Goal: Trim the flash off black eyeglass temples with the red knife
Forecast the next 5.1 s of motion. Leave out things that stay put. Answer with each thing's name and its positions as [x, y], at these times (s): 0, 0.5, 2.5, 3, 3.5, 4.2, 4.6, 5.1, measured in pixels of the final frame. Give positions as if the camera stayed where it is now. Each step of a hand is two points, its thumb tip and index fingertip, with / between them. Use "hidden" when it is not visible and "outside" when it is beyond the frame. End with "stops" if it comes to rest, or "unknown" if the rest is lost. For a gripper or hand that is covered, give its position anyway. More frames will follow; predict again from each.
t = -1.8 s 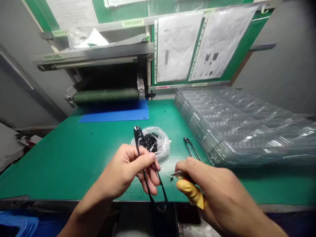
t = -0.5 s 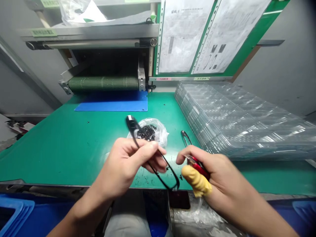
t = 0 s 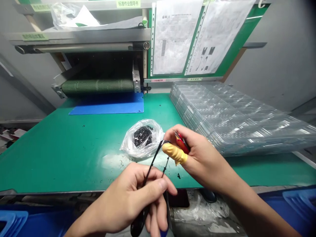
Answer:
red utility knife: [182, 143] [176, 171] hidden hidden hidden [169, 154] [173, 165] [195, 183]
black slotted plastic temple: hidden hidden hidden hidden [111, 110] [112, 155] [106, 164] [117, 171]
left hand: [166, 177]/[174, 192] [169, 177]/[174, 204] unknown
right hand: [165, 144]/[172, 146] [188, 174]/[182, 181] unknown

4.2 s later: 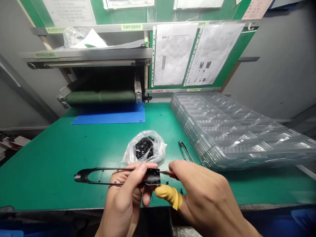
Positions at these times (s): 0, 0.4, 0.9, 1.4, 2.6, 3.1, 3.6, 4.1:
red utility knife: [172, 174] [177, 186] [199, 207] [190, 211] [186, 226] [185, 227] [183, 224] [182, 225]
black slotted plastic temple: [118, 176] [110, 183] [119, 189] [142, 194] [166, 213] [161, 214] [143, 225] outside
left hand: [148, 162]/[155, 166] [154, 173]/[159, 175] [158, 185]/[159, 186] [167, 192]/[166, 189] [172, 194]/[170, 236] [169, 192]/[164, 231] unknown
right hand: [165, 182]/[175, 184] [165, 188]/[185, 198] [176, 232]/[205, 225] [175, 231]/[194, 225] [189, 227]/outside [191, 229]/outside [191, 233]/outside [187, 229]/outside

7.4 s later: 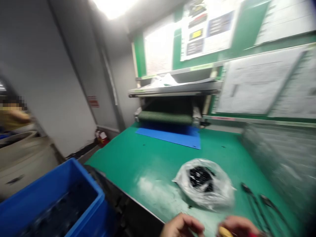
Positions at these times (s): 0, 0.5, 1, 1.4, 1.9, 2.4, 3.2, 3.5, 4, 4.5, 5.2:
red utility knife: hidden outside outside [287, 226] outside outside outside outside outside outside outside
black plastic loop frame: hidden outside outside [226, 179] [219, 217] [208, 221] [223, 176] [246, 234] outside outside outside

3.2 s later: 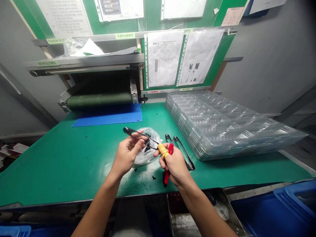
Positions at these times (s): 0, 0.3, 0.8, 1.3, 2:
red utility knife: [169, 163] [173, 176] [167, 197] [169, 193] [185, 161]
black plastic loop frame: [143, 138] [143, 177] [151, 206] [151, 200] [152, 204]
left hand: [143, 139]/[143, 135] [148, 154]/[150, 170] [165, 181]/[157, 200] [160, 175]/[159, 194] [166, 192]/[166, 221]
right hand: [159, 143]/[161, 150] [169, 178]/[167, 181] [173, 196]/[170, 198] [173, 194]/[172, 196] [165, 164]/[173, 163]

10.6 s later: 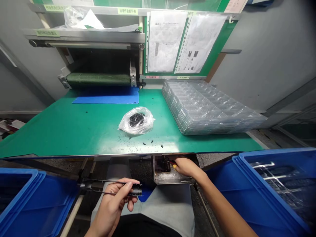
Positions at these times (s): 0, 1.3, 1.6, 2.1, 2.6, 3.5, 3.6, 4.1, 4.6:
red utility knife: [173, 163] [156, 176] [158, 170] [154, 163] [157, 175] [144, 169] [143, 169] [144, 166] [147, 168]
black slotted plastic temple: [111, 188] [108, 164] [109, 160] [125, 161] [121, 160] [133, 165] [132, 165] [134, 166] [134, 167]
left hand: [135, 180]/[139, 183] [138, 162]/[142, 164] [135, 157]/[138, 161] [139, 154]/[144, 161] [138, 156]/[141, 160] [131, 152]/[128, 175] [132, 152]/[128, 175] [135, 150]/[131, 172] [135, 151]/[129, 172]
right hand: [171, 167]/[170, 162] [142, 179]/[162, 187] [147, 179]/[162, 183] [141, 167]/[157, 174] [135, 180]/[147, 182] [139, 167]/[150, 176] [139, 166]/[150, 174] [141, 164]/[151, 173] [143, 166]/[155, 176]

